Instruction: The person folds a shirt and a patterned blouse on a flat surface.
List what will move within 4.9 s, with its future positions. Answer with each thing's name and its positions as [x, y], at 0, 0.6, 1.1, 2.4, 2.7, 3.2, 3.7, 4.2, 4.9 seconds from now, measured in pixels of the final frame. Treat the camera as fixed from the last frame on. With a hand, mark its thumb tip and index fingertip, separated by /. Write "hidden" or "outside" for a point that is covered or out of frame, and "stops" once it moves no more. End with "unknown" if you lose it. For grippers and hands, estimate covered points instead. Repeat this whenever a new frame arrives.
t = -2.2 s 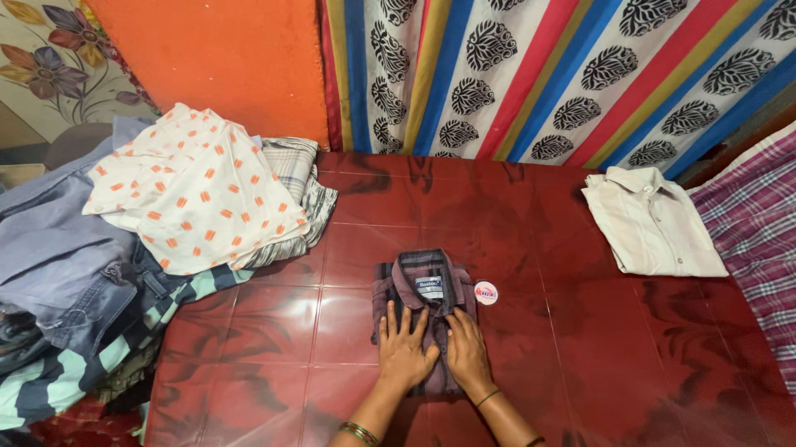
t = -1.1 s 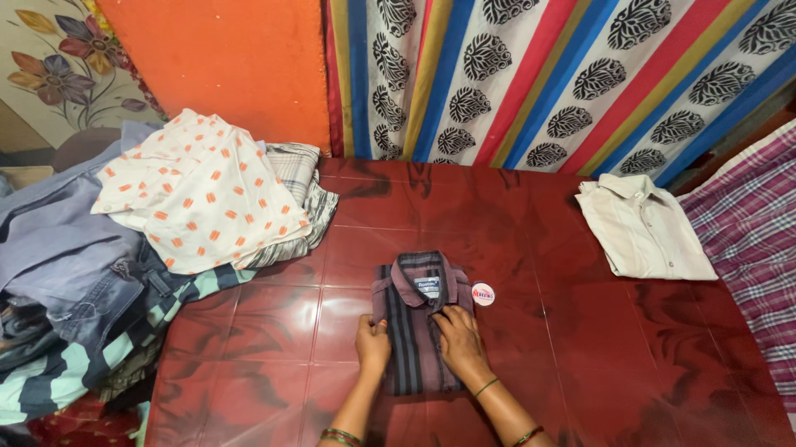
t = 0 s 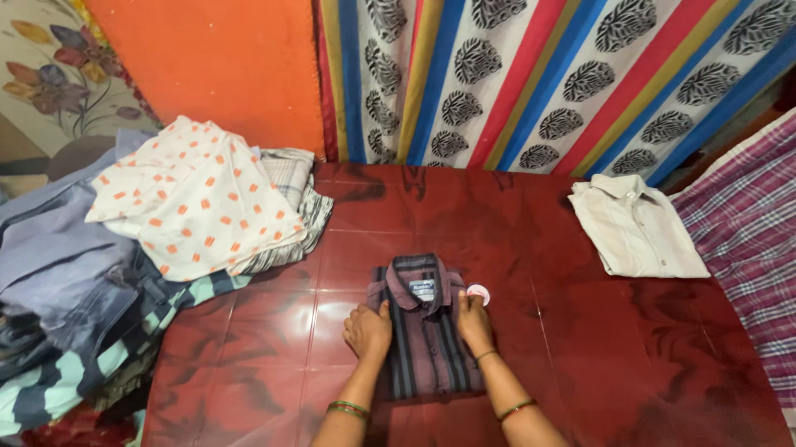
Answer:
purple and black striped shirt: [424, 328] [425, 334] [453, 337] [610, 235] [636, 218] [628, 223] [675, 216] stops
white blouse with orange pattern: [199, 199] [199, 199] [199, 199] [199, 199] [199, 199] [199, 199] [199, 199] [199, 199] [341, 202]
left hand: [386, 302]/[366, 311] [367, 301]/[373, 320] [405, 312]/[408, 321] [568, 218]/[569, 218] [561, 236]/[561, 230] [575, 237]/[567, 231] [550, 253]/[547, 237] [453, 245]/[443, 228] [363, 265]/[348, 268]
right hand: [462, 291]/[469, 297] [470, 304]/[463, 302] [495, 307]/[493, 295] [644, 224]/[642, 215] [647, 208]/[661, 191] [599, 229]/[616, 206] [595, 234]/[608, 216] [506, 238]/[513, 220] [414, 226]/[413, 222]

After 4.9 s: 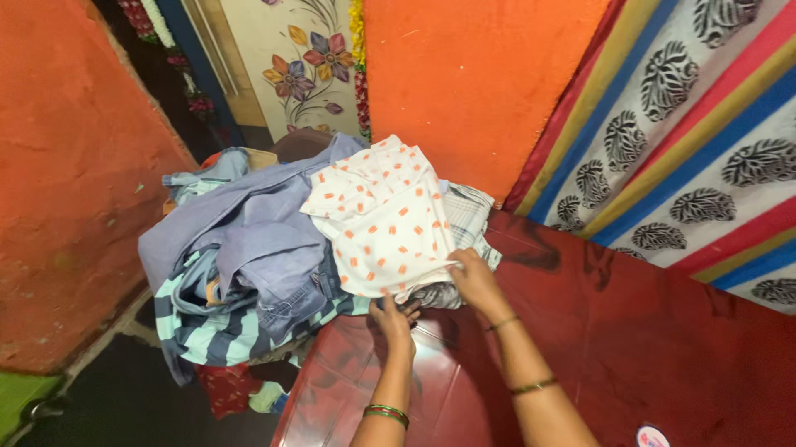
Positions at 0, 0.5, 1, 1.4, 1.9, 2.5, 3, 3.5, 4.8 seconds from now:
white blouse with orange pattern: [384, 220] [459, 310] [485, 357] [497, 373] [501, 371] [515, 363] [525, 324] [528, 326] [502, 324]
left hand: [392, 296]/[377, 295] [372, 283]/[364, 278] [423, 329]/[421, 323] [441, 344]/[411, 318] [468, 337]/[436, 338] [491, 288]/[494, 294] [388, 233]/[389, 229] [364, 220]/[370, 226] [469, 374]/[460, 373]
right hand: [450, 268]/[450, 263] [581, 318]/[572, 332] [537, 356]/[538, 342] [532, 355]/[530, 348] [491, 350]/[516, 345] [564, 297]/[551, 292] [681, 276]/[671, 270] [654, 271]/[683, 250] [528, 386]/[531, 372]

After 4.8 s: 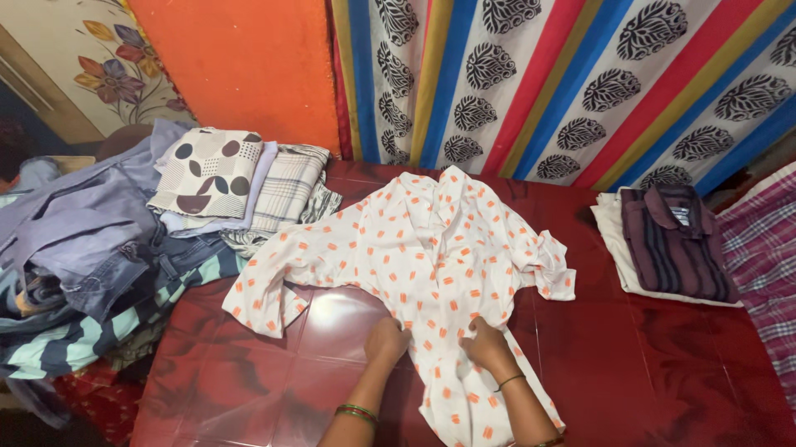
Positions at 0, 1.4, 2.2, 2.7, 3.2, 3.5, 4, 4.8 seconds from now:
left hand: [408, 331]/[400, 333] [317, 264]/[299, 258] [388, 280]/[382, 260] [381, 312]/[375, 289] [332, 348]/[327, 341] [327, 350]/[319, 351] [434, 410]/[439, 401] [367, 382]/[361, 349]
right hand: [466, 337]/[469, 325] [526, 268]/[531, 251] [469, 271]/[473, 254] [474, 308]/[491, 285] [400, 332]/[409, 335] [398, 332]/[411, 337] [406, 323]/[396, 307] [430, 387]/[443, 341]

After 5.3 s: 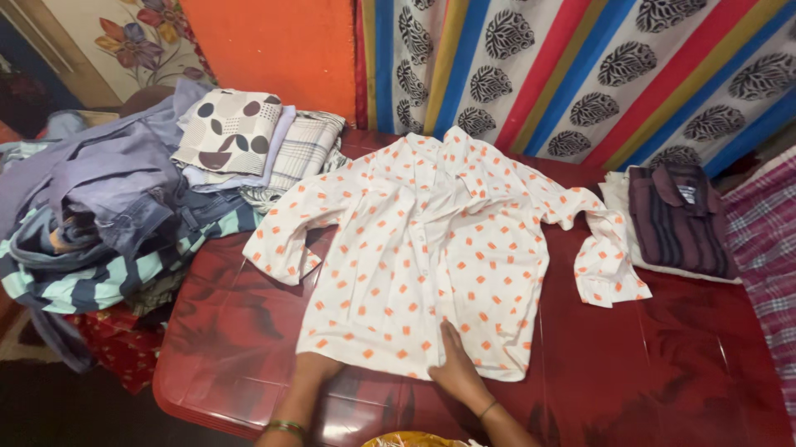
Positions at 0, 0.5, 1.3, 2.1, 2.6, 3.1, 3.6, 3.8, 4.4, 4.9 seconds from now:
left hand: [359, 341]/[356, 316] [345, 379]/[341, 359] [439, 307]/[432, 305] [433, 339]/[427, 340] [435, 356]/[423, 365] [428, 371]/[423, 384] [429, 367]/[426, 381] [429, 368]/[424, 382] [447, 382]/[436, 394] [434, 360]/[424, 362]
right hand: [434, 370]/[446, 324] [485, 329]/[485, 321] [497, 348]/[498, 336] [487, 342]/[501, 327] [569, 383]/[571, 379] [437, 356]/[441, 323] [427, 364]/[422, 336] [475, 325]/[485, 295] [433, 314]/[438, 311] [450, 325]/[455, 309]

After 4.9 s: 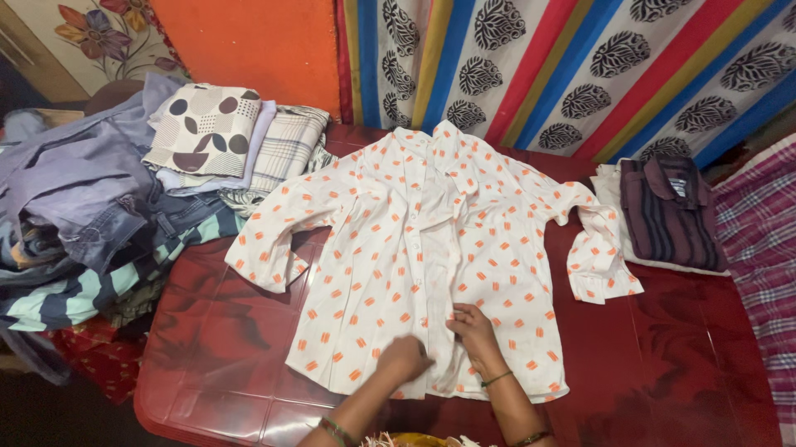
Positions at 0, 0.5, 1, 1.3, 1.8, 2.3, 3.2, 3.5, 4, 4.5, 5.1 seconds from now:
white blouse with orange pattern: [433, 261] [431, 264] [432, 263] [432, 261] [433, 263] [432, 261] [429, 272] [427, 286] [429, 284] [424, 281] [427, 277]
left hand: [432, 362]/[422, 364] [422, 326]/[418, 326] [427, 322]/[425, 322] [425, 319]/[426, 318] [427, 320]/[426, 316] [422, 321]/[416, 308] [383, 347]/[369, 299] [379, 355]/[368, 325] [409, 279]/[409, 277] [413, 278]/[411, 276] [425, 276]/[425, 274]
right hand: [448, 325]/[452, 309] [437, 330]/[437, 322] [437, 327]/[436, 321] [439, 325]/[431, 322] [433, 327]/[434, 318] [435, 326]/[434, 320] [498, 352]/[506, 315] [502, 351]/[500, 328] [443, 283]/[445, 282] [427, 283]/[442, 267] [433, 281]/[443, 272]

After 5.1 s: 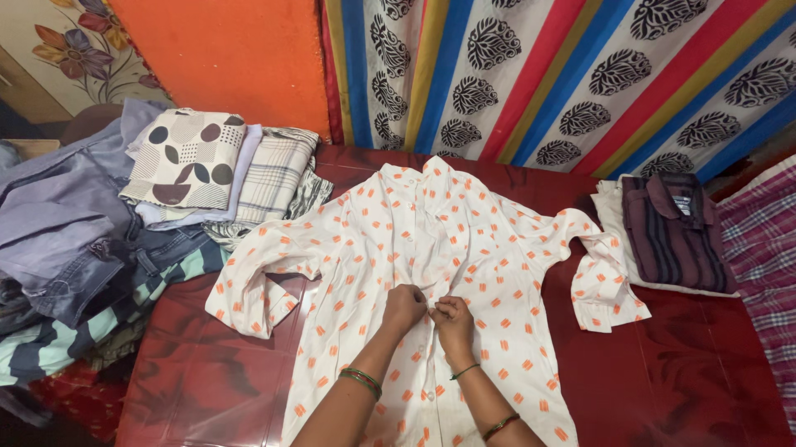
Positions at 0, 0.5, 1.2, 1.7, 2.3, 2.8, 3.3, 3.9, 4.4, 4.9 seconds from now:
white blouse with orange pattern: [424, 307] [425, 310] [423, 307] [425, 311] [430, 334] [427, 334] stops
left hand: [422, 306]/[422, 303] [424, 308]/[426, 306] [418, 303]/[414, 291] [364, 300]/[354, 287] [360, 374]/[332, 350] [407, 294]/[409, 293] [410, 275]/[411, 274] [408, 300]/[411, 298] [416, 318]/[417, 318] [424, 317]/[420, 317]
right hand: [431, 311]/[440, 301] [431, 309]/[436, 297] [431, 311]/[434, 294] [495, 299]/[501, 290] [508, 380]/[534, 357] [443, 305]/[456, 300] [455, 295]/[461, 287] [456, 297]/[449, 288] [439, 326]/[442, 302] [440, 314]/[445, 303]

